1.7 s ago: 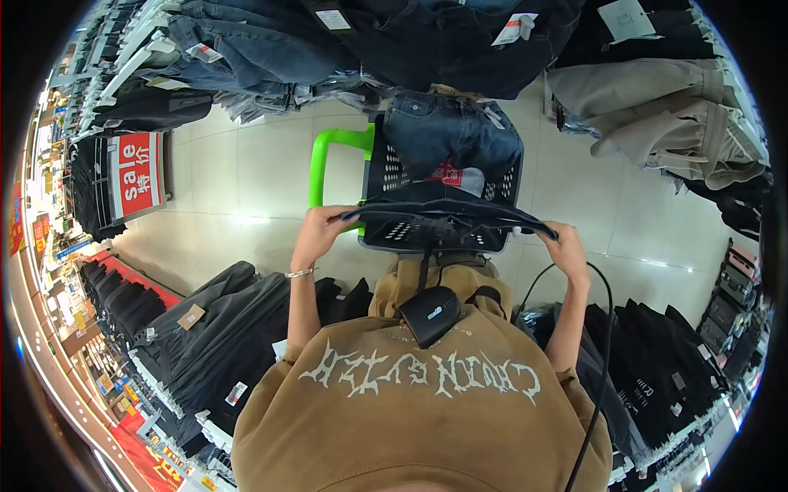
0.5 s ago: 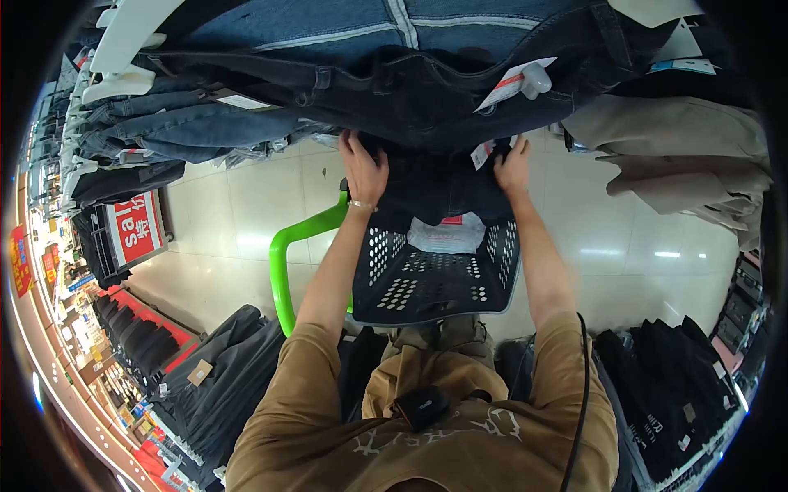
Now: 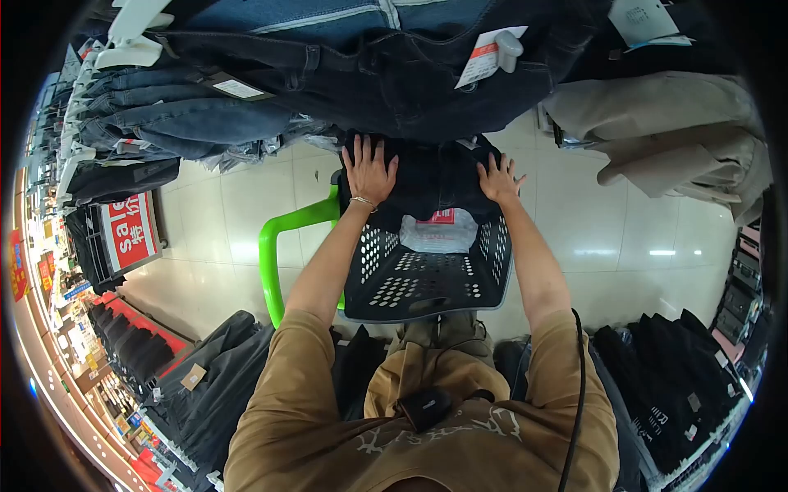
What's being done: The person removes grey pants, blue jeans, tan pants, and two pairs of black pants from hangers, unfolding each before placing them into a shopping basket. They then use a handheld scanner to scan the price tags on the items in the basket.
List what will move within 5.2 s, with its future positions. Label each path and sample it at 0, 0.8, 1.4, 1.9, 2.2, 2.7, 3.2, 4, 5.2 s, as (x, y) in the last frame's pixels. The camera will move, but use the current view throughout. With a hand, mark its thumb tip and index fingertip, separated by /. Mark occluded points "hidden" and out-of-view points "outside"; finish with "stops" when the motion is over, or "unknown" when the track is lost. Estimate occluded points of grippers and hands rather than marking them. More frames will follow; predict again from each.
black shopping basket with green handle: (428, 246) (425, 266) (488, 303) (575, 323) (599, 332) (638, 334) (671, 320) hidden hidden
dark denim shorts: (431, 178) (608, 215) stops
tan drawstring shorts: (677, 154) (677, 154) (677, 154) (677, 154) (677, 154) (677, 154) (677, 154) (686, 141) (689, 168)
left hand: (395, 159)/(379, 139) (286, 279)/(259, 250) (361, 287)/(344, 253) (468, 300)/(459, 265) (504, 306)/(498, 271) (552, 307)/(555, 279) (587, 305)/(590, 283) unknown
right hand: (480, 167)/(491, 156) (517, 313)/(526, 304) (544, 346)/(547, 336) (587, 338)/(584, 332) (584, 343)/(581, 336) (645, 307)/(641, 302) (692, 270)/(684, 271) unknown

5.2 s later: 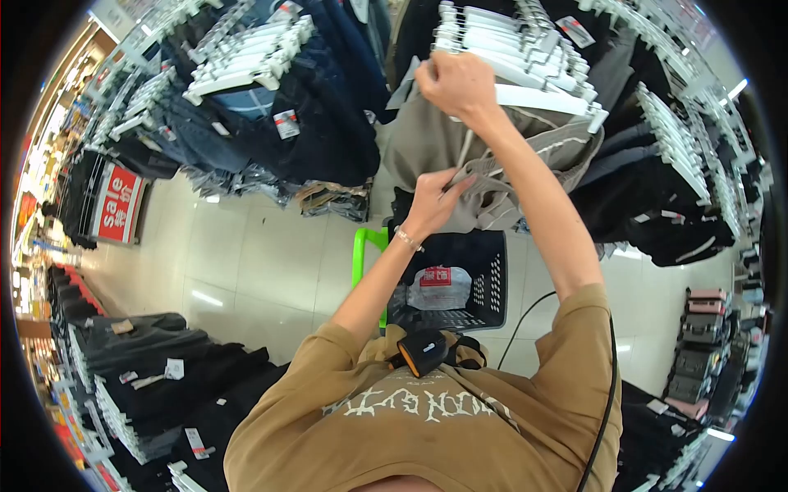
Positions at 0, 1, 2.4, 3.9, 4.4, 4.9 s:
tan drawstring shorts: (499, 184) (537, 214) (439, 282) (460, 272) (458, 284) (466, 283)
white clip hanger: (523, 98) (503, 81) (516, 83) stops
left hand: (472, 180)/(462, 184) (516, 263)/(523, 243) (411, 285)/(420, 277) (369, 262)/(381, 248) (356, 255)/(360, 251) (379, 281)/(383, 272)
right hand: (425, 64)/(441, 73) (587, 105)/(583, 119) (581, 120)/(591, 116) (558, 286)/(547, 268) (542, 311)/(539, 295) (543, 298)/(544, 293)

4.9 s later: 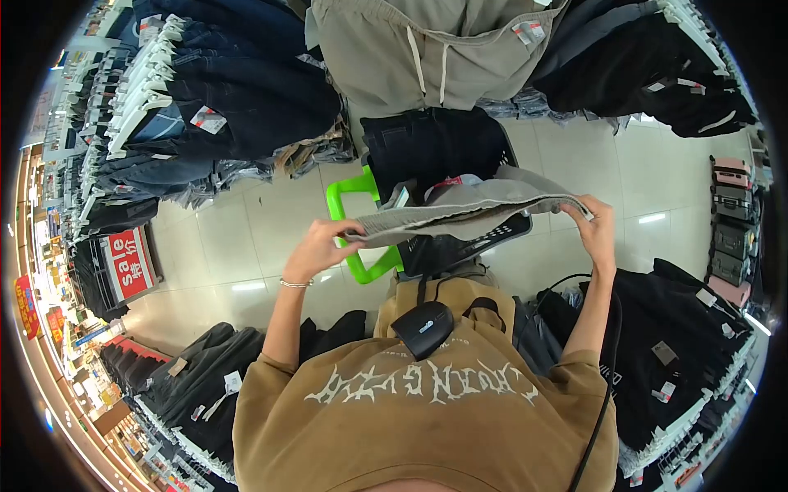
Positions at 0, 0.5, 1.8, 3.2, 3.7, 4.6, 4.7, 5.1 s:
black shopping basket with green handle: (449, 244) (449, 244) (449, 244) (494, 211) (551, 198) (593, 194) (597, 194) (605, 195)
tan drawstring shorts: (465, 212) (445, 170) (432, 149) (624, 144) stops
left hand: (360, 245)/(361, 233) (370, 160)/(358, 153) (397, 130)/(368, 121) (431, 203)/(421, 175) (530, 197)/(520, 167) (601, 191)/(596, 168) (599, 193)/(590, 170) (653, 49)/(630, 27)
right hand: (564, 210)/(565, 202) (528, 134)/(533, 138) (486, 138)/(498, 111) (550, 220)/(571, 210) (598, 217)/(611, 207) (629, 212)/(632, 205) (631, 207)/(637, 201) (700, 122)/(700, 116)

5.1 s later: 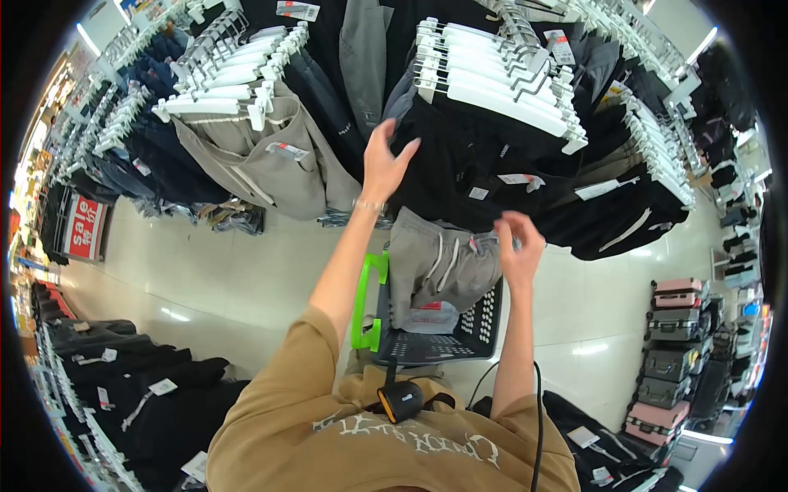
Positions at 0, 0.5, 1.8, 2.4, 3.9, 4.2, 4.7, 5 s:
black shorts: (474, 166) (474, 178) (477, 224) (480, 254) (451, 331) (458, 321) (446, 260) (443, 258)
white clip hanger: (505, 107) (514, 115) (497, 97) (482, 100) hidden hidden hidden hidden
left hand: (415, 145)/(392, 126) (437, 149)/(419, 130) (480, 272)/(482, 254) (478, 300)/(479, 281) (384, 314)/(363, 312) (404, 289)/(392, 282) (424, 215)/(405, 220) (424, 214)/(407, 217)
right hand: (502, 227)/(505, 219) (417, 87)/(431, 80) (565, 103)/(564, 112) (559, 121)/(552, 130) (546, 352)/(549, 353) (553, 319)/(555, 320) (497, 231)/(501, 230) (493, 247)/(500, 243)

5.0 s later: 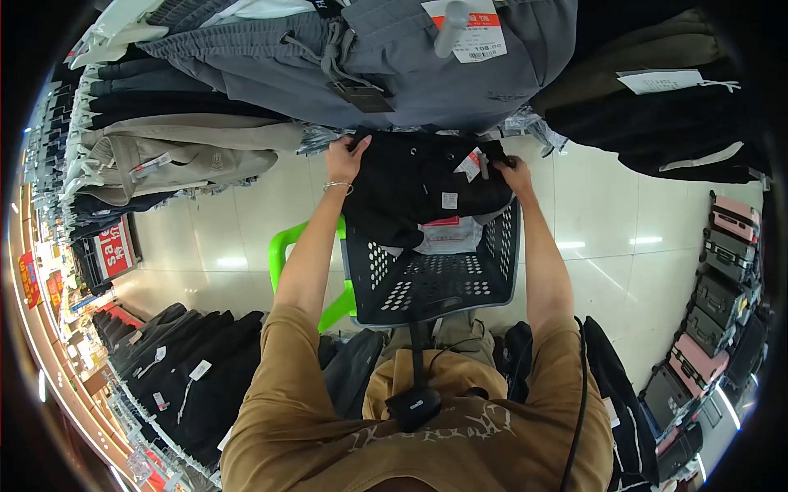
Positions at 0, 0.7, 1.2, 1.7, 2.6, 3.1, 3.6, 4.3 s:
black shopping basket with green handle: (431, 252) (431, 252) (431, 252) (431, 252) (460, 260) (520, 265) (580, 260) (614, 278)
black shorts: (425, 184) (427, 170) (429, 177) (735, 307) stops
left hand: (371, 138)/(352, 146) (355, 133)/(344, 127) (368, 158)/(343, 143) (281, 266)/(233, 255) (337, 275)/(327, 259) (433, 279)/(419, 248) (511, 278)/(501, 248) unknown
right hand: (498, 158)/(510, 149) (506, 141)/(511, 133) (507, 171)/(515, 162) (528, 246)/(540, 240) (515, 309)/(522, 302) (585, 302)/(582, 296) unknown

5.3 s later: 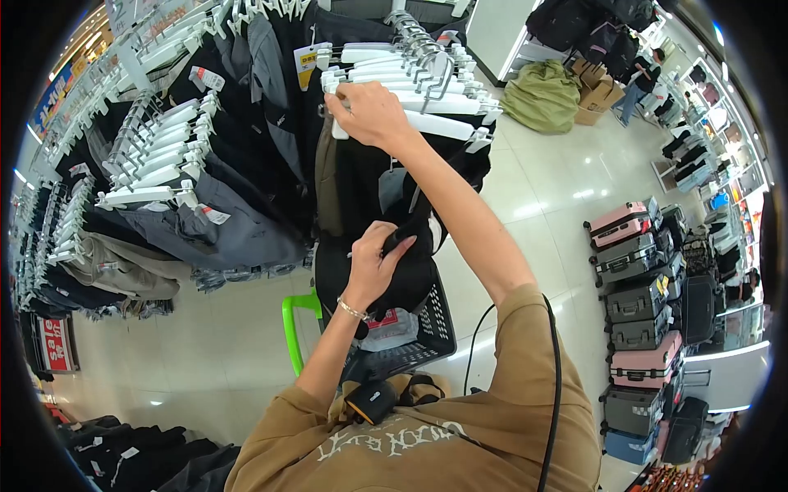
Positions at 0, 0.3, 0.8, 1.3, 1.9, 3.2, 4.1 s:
black shorts with white drawstring: (425, 203) (424, 216) (418, 237) (416, 239) (340, 330) (386, 269) (394, 277)
white clip hanger: (419, 123) (393, 110) (386, 107) (396, 116) (422, 124) hidden hidden
left hand: (411, 238)/(400, 233) (414, 262)/(400, 263) (433, 281)/(407, 292) (419, 293)/(412, 272) (307, 348)/(318, 329) (258, 300)/(259, 274) (256, 272)/(239, 261)
right hand: (329, 98)/(345, 104) (448, 106)/(453, 103) (435, 136)/(445, 153) (471, 116)/(462, 134) (460, 125)/(468, 117) (480, 315)/(481, 308) (500, 322)/(524, 304)

